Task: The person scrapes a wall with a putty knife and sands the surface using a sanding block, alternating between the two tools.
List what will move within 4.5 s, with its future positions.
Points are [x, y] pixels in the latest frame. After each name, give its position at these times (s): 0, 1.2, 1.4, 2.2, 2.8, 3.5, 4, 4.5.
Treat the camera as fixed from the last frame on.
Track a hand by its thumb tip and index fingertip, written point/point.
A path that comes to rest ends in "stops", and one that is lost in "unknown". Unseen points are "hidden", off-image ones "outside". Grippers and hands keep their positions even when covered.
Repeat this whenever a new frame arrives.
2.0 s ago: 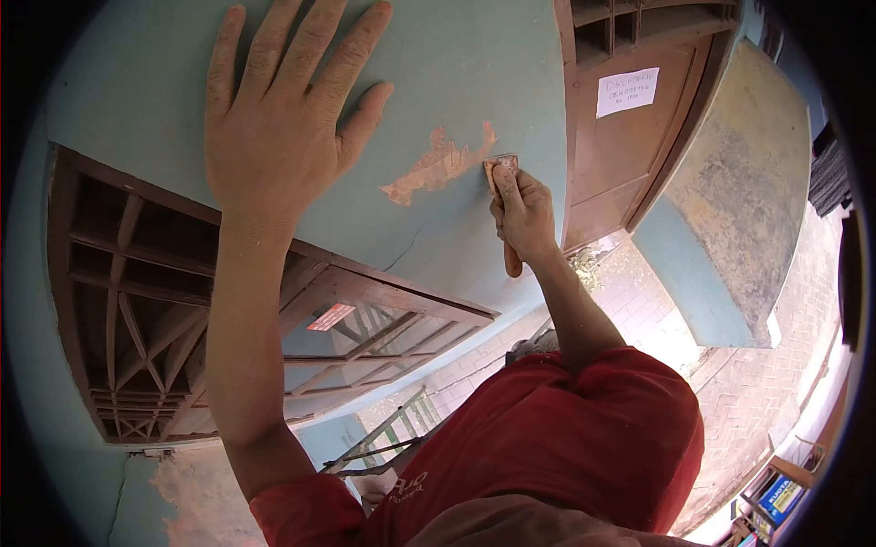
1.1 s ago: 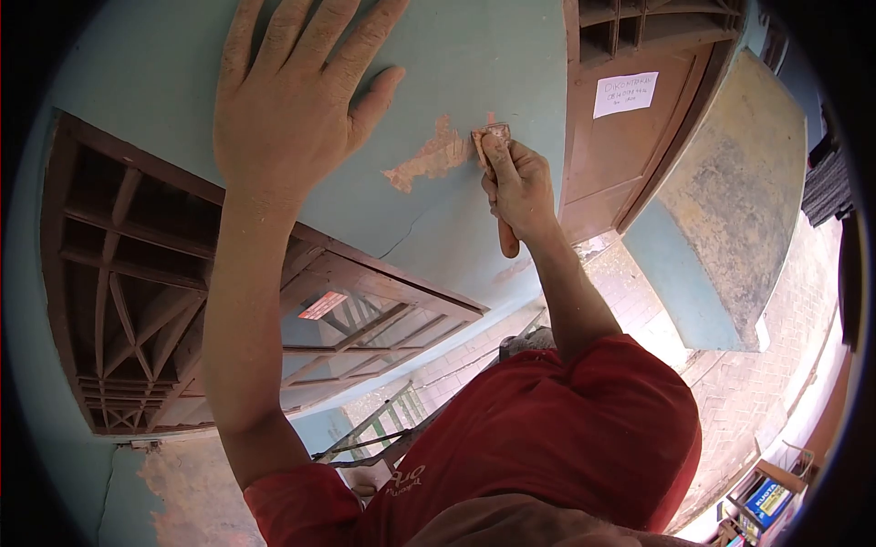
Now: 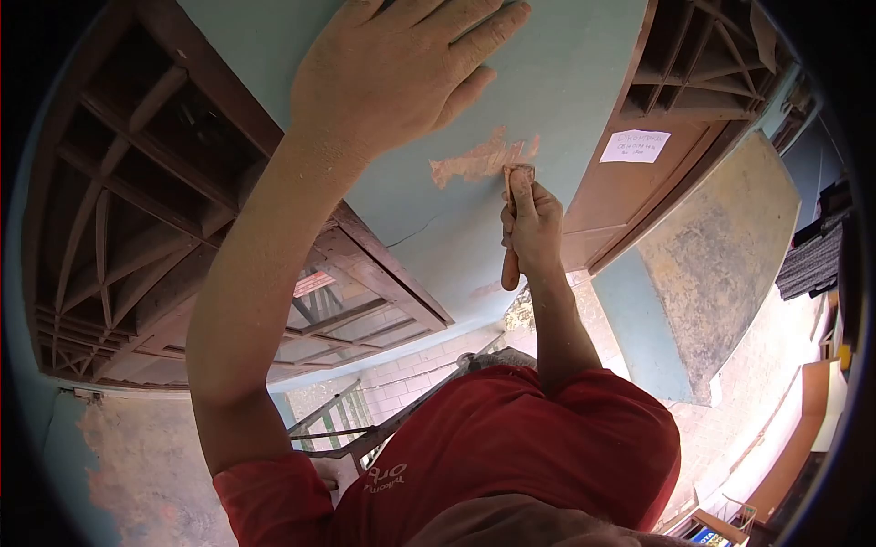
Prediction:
wooden-handled putty knife: [515, 226] [520, 181] [526, 216] [534, 213] [531, 208] [528, 213] [517, 228] [531, 300]
left hand: [485, 78]/[507, 15] [488, 69]/[510, 13] [479, 74]/[504, 17] [466, 62]/[498, 11] [474, 69]/[504, 17] [463, 71]/[500, 19] [470, 67]/[500, 16] [485, 209]/[509, 160]
right hand: [516, 169]/[504, 198] [524, 125]/[512, 157] [537, 170]/[512, 178] [532, 172]/[520, 202] [533, 160]/[517, 191] [534, 162]/[517, 195] [519, 186]/[511, 202] [545, 271]/[540, 273]

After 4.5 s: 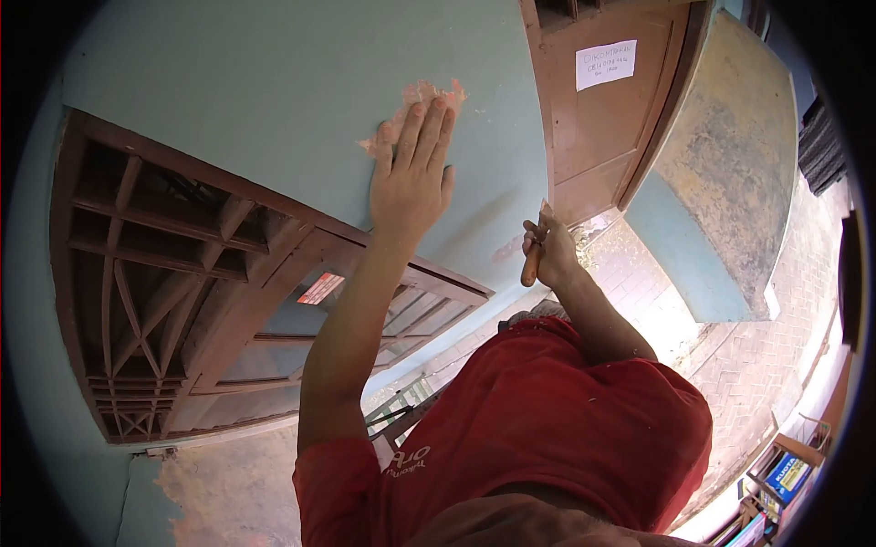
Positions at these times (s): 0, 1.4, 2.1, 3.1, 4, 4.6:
wooden-handled putty knife: [537, 246] [480, 137] [484, 123] [458, 139] [444, 172] [441, 162]
left hand: [448, 169]/[446, 114] [356, 158]/[301, 107] [383, 171]/[328, 114] [378, 176]/[344, 106] [382, 180]/[334, 109] [382, 181]/[335, 110]
right hand: [541, 212]/[538, 216] [464, 133]/[481, 144] [465, 127]/[463, 107] [432, 138]/[441, 133] [422, 135]/[422, 157] [422, 119]/[427, 149]

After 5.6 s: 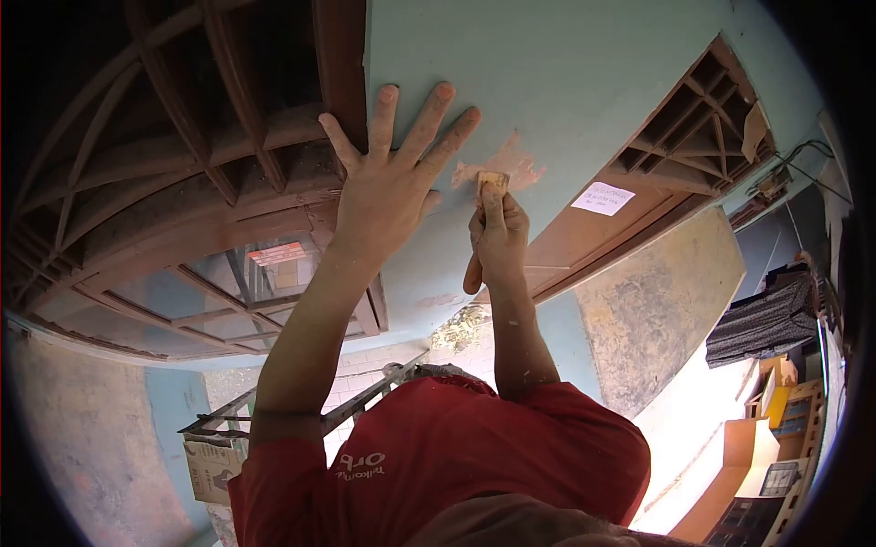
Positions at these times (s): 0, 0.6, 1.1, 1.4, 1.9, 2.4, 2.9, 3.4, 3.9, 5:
wooden-handled putty knife: [483, 230] [510, 193] [489, 229] [493, 229] [521, 213] [500, 231] [525, 199] [465, 233] [457, 267] [486, 323]
right hand: [490, 181]/[475, 205] [525, 143]/[504, 164] [501, 181]/[484, 199] [506, 180]/[487, 200] [536, 161]/[521, 185] [513, 185]/[496, 205] [541, 157]/[522, 179] [473, 186]/[457, 210] [457, 228]/[449, 241] [497, 298]/[483, 296]

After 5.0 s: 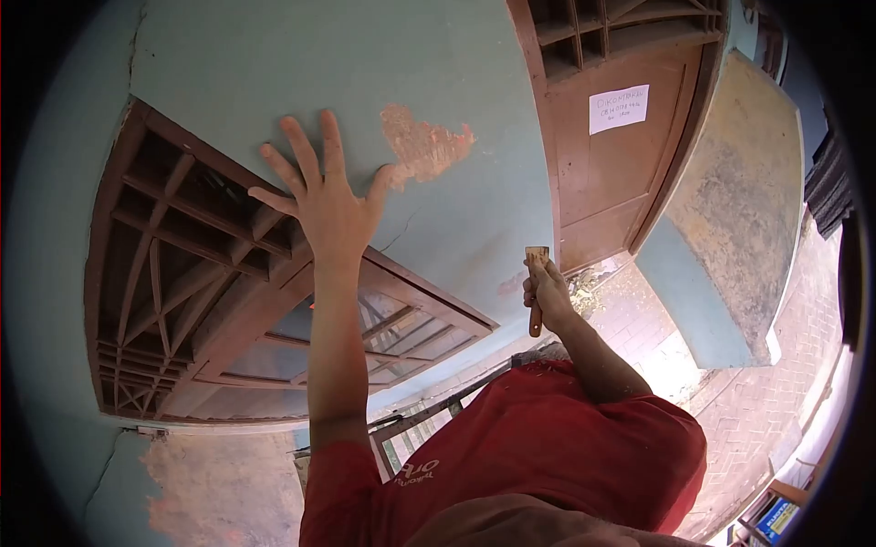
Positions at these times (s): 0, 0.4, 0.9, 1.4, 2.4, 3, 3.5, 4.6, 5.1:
wooden-handled putty knife: [537, 289] [514, 276] [475, 205] [476, 185] [486, 193] [491, 180] [482, 182] [460, 172] [443, 221]
right hand: [536, 259]/[524, 263] [516, 241]/[508, 260] [469, 159]/[461, 190] [466, 137]/[463, 170] [475, 146]/[473, 177] [480, 132]/[477, 166] [471, 130]/[469, 164] [450, 126]/[449, 163] [419, 170]/[429, 201]

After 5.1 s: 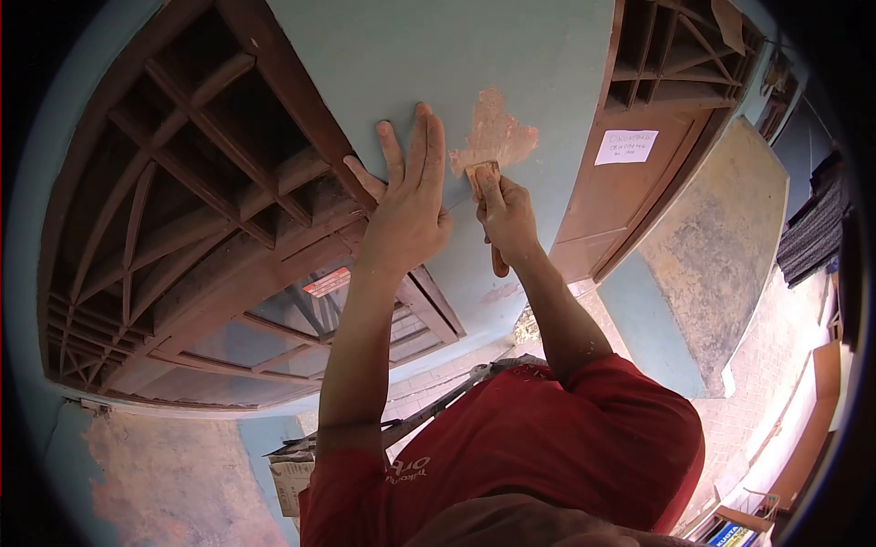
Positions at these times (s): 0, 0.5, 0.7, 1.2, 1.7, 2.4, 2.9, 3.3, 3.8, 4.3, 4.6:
wooden-handled putty knife: [490, 217] [487, 194] [484, 197] [473, 229] [524, 278] [528, 309] [518, 306] [534, 296] [493, 299] [350, 449] [330, 471]
left hand: [435, 206]/[425, 117] [433, 209]/[428, 116] [435, 208]/[429, 117] [434, 205]/[422, 114] [471, 207]/[455, 139] [493, 145]/[452, 73] [495, 228]/[518, 176] [426, 196]/[439, 153] [358, 308]/[355, 249] [374, 470]/[318, 404] [323, 529]/[248, 502]
right hand: [480, 161]/[477, 195] [479, 146]/[472, 181] [475, 150]/[471, 185] [457, 181]/[457, 212] [522, 254]/[520, 255] [539, 284]/[527, 283] [528, 280]/[516, 280] [546, 271]/[532, 272] [487, 273]/[474, 285] [373, 448]/[348, 444] [353, 480]/[316, 465]

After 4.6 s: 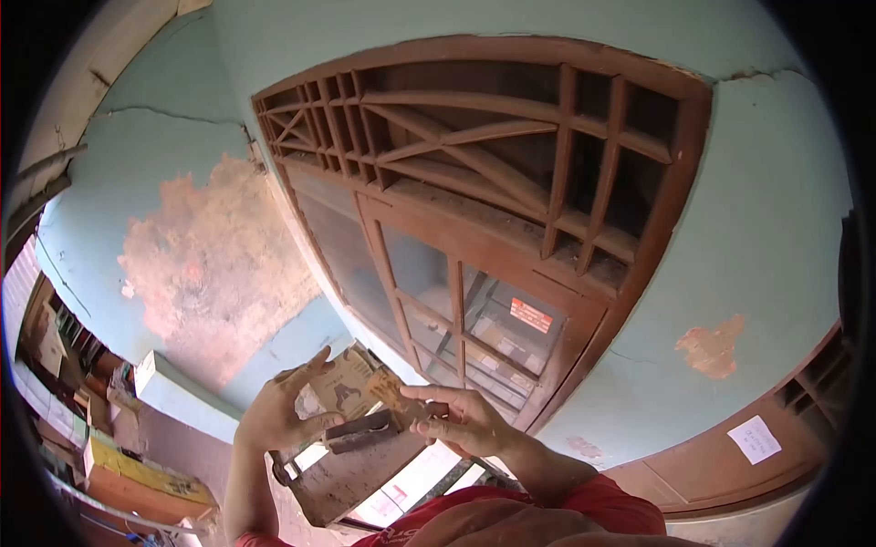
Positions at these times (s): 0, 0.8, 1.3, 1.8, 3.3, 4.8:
wooden-handled putty knife: [413, 408] [381, 381] [348, 421] [383, 419] [383, 419] hidden
sanding block with dark sandpaper: [360, 432] [361, 438] [282, 435] [308, 425] [286, 427] [586, 378]
left hand: [342, 424]/[326, 347] [346, 458]/[342, 432] [267, 448]/[258, 434] [296, 436]/[286, 415] [269, 438]/[258, 419] [574, 378]/[587, 344]
right hand: [421, 429]/[404, 393] [372, 407]/[375, 363] [364, 458]/[356, 425] [311, 371]/[318, 346] [282, 347]/[305, 343] [596, 399]/[620, 367]

